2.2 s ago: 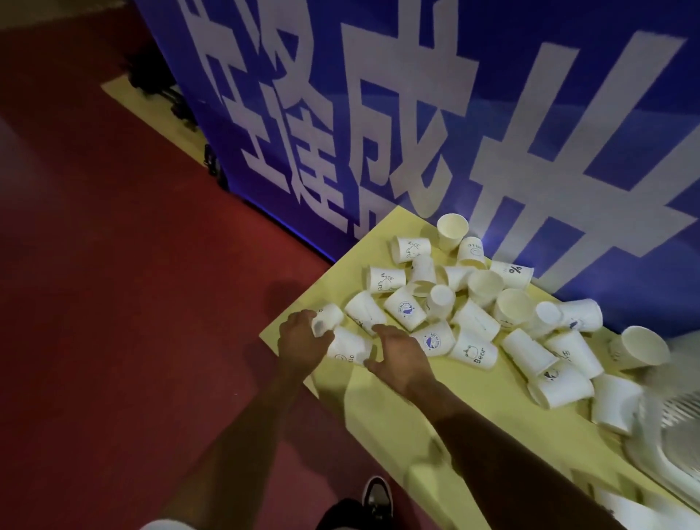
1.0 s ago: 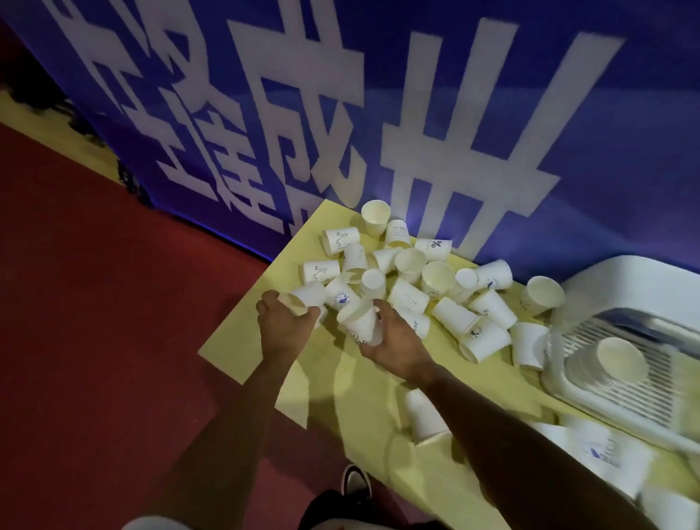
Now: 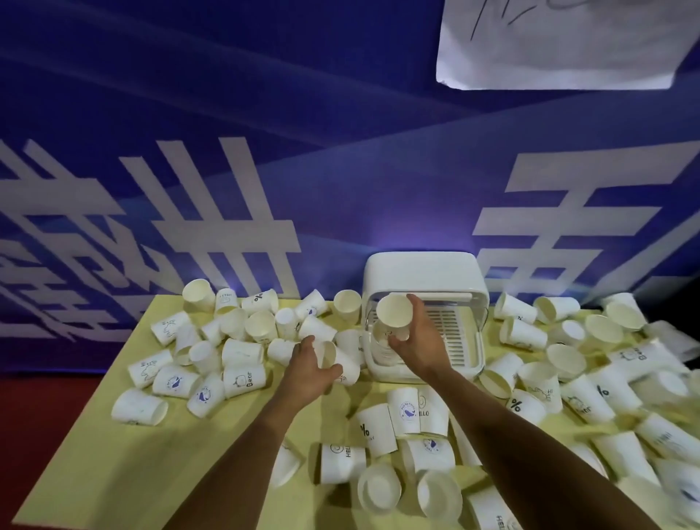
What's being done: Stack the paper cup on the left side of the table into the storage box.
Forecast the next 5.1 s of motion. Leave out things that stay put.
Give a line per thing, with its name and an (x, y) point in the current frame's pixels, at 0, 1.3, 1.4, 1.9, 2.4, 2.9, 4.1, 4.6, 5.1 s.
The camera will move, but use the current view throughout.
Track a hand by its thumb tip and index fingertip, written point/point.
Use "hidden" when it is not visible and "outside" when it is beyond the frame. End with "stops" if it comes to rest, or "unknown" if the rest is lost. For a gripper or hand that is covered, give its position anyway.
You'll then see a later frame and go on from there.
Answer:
white paper cup: (318, 353) (373, 338) (389, 330) (391, 319) (387, 330) stops
left hand: (341, 366)/(312, 335) (381, 343)/(366, 325) (370, 334)/(358, 327) (349, 362)/(342, 360) (343, 364)/(338, 362) (348, 365)/(341, 361) (350, 372)/(344, 368) (301, 375)/(296, 373) (205, 404)/(192, 395)
right hand: (384, 334)/(403, 298) (371, 363)/(384, 326) (378, 351)/(396, 315) (375, 337)/(398, 301) (376, 336)/(397, 319) (373, 341)/(393, 323) (376, 353)/(403, 322) (319, 364)/(333, 333) (239, 398)/(249, 360)

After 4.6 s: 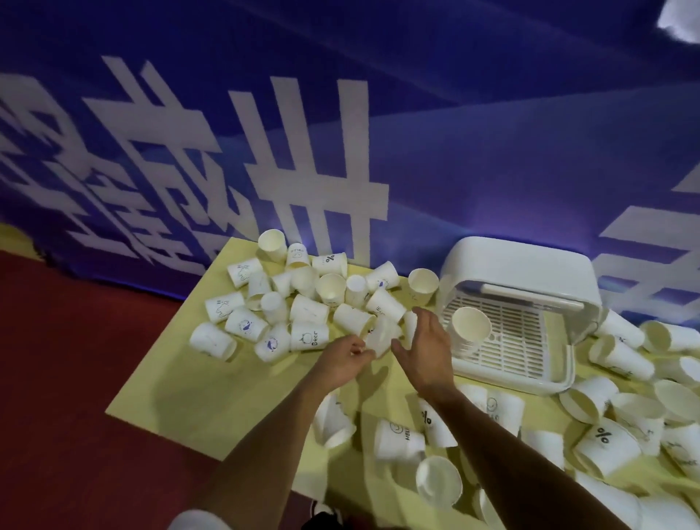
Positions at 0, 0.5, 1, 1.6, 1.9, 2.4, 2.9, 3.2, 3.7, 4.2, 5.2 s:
paper cup with blue logo: (272, 343) (272, 343) (279, 345) (299, 342) (340, 327) (399, 332) (413, 339) (432, 338) (482, 320) (482, 320) (469, 325)
paper cup with deer print: (310, 337) (310, 337) (307, 344) (338, 336) (389, 318) (480, 309) (478, 321) (476, 325) hidden hidden hidden
left hand: (373, 350)/(365, 345) (275, 355)/(262, 343) (281, 363)/(269, 344) (305, 355)/(290, 349) (348, 342)/(334, 334) (402, 349)/(390, 332) (411, 359)/(402, 338) (435, 358)/(423, 335) (450, 359)/(437, 330) (429, 359)/(417, 340) (421, 363)/(410, 346)
right hand: (394, 342)/(412, 313) (306, 356)/(320, 322) (311, 362)/(320, 338) (329, 347)/(355, 327) (375, 328)/(402, 309) (462, 325)/(494, 307) (463, 333)/(499, 316) (467, 332)/(485, 321) (470, 319)/(493, 304) (465, 326)/(496, 302) (448, 340)/(484, 318)

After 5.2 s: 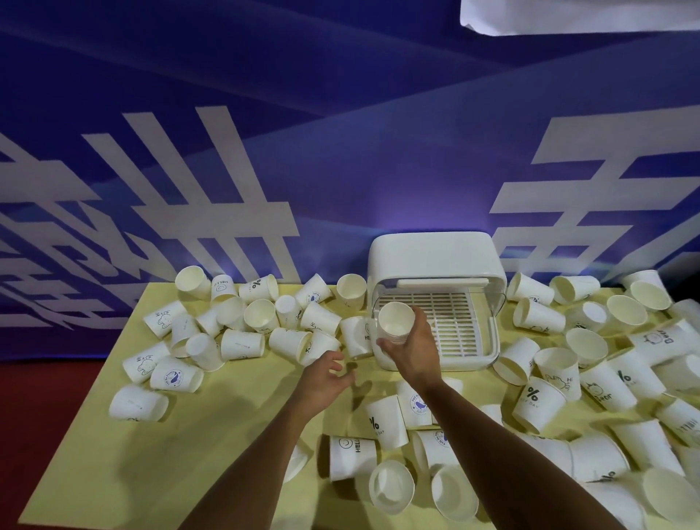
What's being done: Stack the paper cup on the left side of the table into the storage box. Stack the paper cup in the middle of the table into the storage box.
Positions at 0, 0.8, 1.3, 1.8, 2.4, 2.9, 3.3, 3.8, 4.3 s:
stack of nested paper cups: (393, 330) (391, 303) (396, 307) (397, 301) stops
paper cup with deer print: (295, 461) (295, 461) (295, 461) (295, 461) (290, 447) (204, 439) (168, 461) (164, 467) (206, 423)
paper cup with blue logo: (176, 376) (176, 376) (176, 376) (176, 376) (176, 376) (176, 376) (176, 376) (175, 388) (231, 352)
left hand: (356, 372)/(345, 356) (352, 376)/(341, 362) (363, 383)/(348, 369) (318, 424)/(299, 412) (297, 434)/(268, 426) (200, 424)/(191, 425) (159, 446)/(150, 445) (154, 450)/(144, 455) (191, 409)/(191, 416)
right hand: (377, 342)/(408, 312) (376, 305)/(402, 298) (396, 329)/(413, 312) (349, 374)/(362, 345) (294, 398)/(310, 368) (203, 397)/(216, 368) (160, 394)/(163, 369) (176, 402)/(175, 373) (214, 363)/(233, 349)

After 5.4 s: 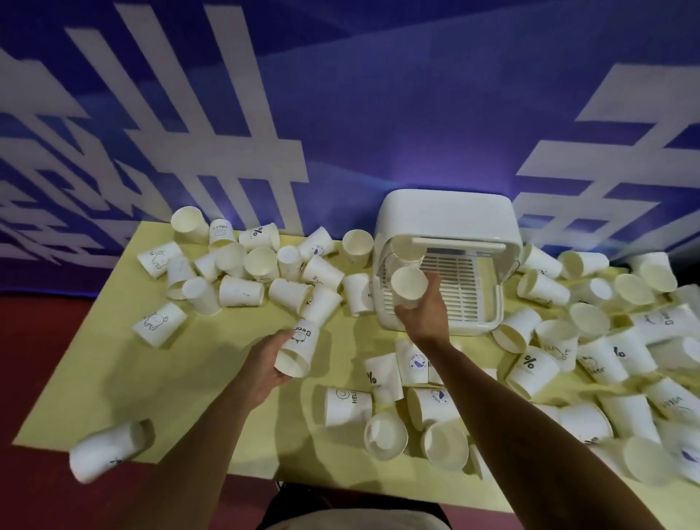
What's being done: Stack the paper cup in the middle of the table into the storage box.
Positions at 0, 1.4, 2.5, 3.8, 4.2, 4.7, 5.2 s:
paper cup with deer print: (297, 349) (416, 285) (400, 294) stops
paper cup with deer print: (160, 325) (160, 325) (160, 325) (160, 325) (155, 314) (170, 314) (166, 317)
paper cup with HELLO smiley: (201, 295) (201, 295) (201, 295) (201, 295) (193, 295) (196, 307) (186, 297)
left hand: (295, 333)/(298, 337) (356, 311)/(360, 320) (326, 324)/(330, 333) (185, 324)/(185, 326) (143, 328)/(120, 311) (157, 330)/(140, 311) (161, 326)/(136, 323)
right hand: (398, 305)/(420, 277) (403, 306)/(426, 283) (385, 305)/(413, 282) (228, 305)/(235, 283) (176, 309)/(182, 277) (186, 309)/(185, 287) (179, 307)/(195, 281)

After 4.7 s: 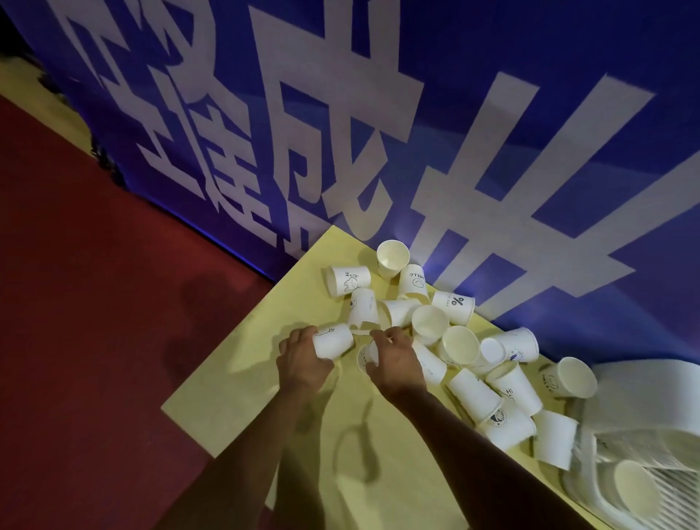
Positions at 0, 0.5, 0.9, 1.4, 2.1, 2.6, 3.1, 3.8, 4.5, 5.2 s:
paper cup with deer print: (332, 341) (332, 345) (402, 359) (552, 446) (545, 469) (571, 484) (605, 497) (668, 488) (648, 490) (648, 490)
paper cup with HELLO smiley: (372, 356) (385, 354) (486, 383) outside (698, 501) outside outside hidden hidden hidden
left hand: (328, 363)/(315, 330) (339, 364)/(310, 342) (411, 390)/(382, 360) (578, 481)/(542, 428) (578, 509)/(546, 457) outside/(569, 468) outside/(623, 487) outside/(579, 523) (560, 514)/(534, 491) (420, 396)/(399, 379)
right hand: (371, 361)/(374, 331) (381, 366)/(402, 342) (477, 400)/(512, 391) outside (644, 508)/(687, 484) outside outside/(666, 511) outside (625, 497)/(668, 467) (464, 404)/(485, 367)

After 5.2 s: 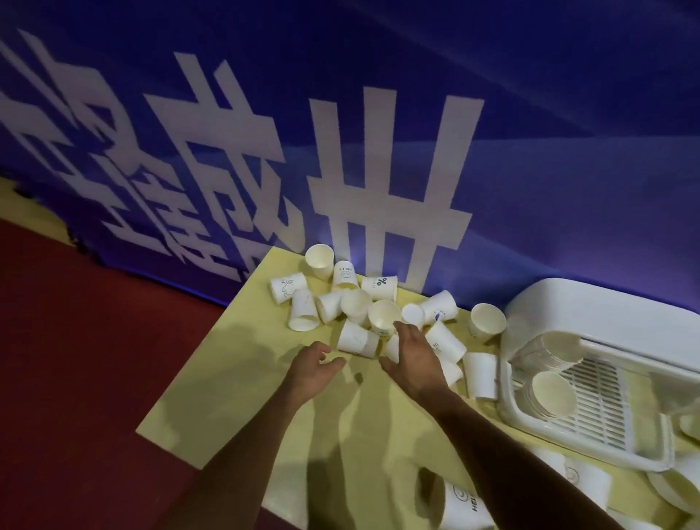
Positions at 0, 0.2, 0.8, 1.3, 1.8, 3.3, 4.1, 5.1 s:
white paper cup: (303, 310) (303, 310) (302, 304) (289, 320) (320, 340) (513, 399) (579, 388) (560, 396)
paper cup with percent sign: (330, 306) (330, 306) (319, 305) (313, 301) (380, 305) (576, 403) hidden hidden
white paper cup with blue logo: (358, 340) (358, 340) (358, 340) (358, 340) (358, 340) (358, 340) (358, 340) (395, 488)
left hand: (345, 361)/(330, 353) (315, 343)/(300, 339) (313, 310)/(289, 307) (288, 319)/(273, 321) (323, 341)/(306, 341) (539, 412)/(504, 378) (496, 408)/(475, 401) (438, 486)/(421, 451)
right hand: (381, 357)/(396, 324) (347, 341)/(360, 310) (323, 315)/(318, 293) (308, 314)/(318, 287) (372, 309)/(398, 295) (519, 431)/(535, 394) (566, 407)/(600, 380) (456, 502)/(461, 451)

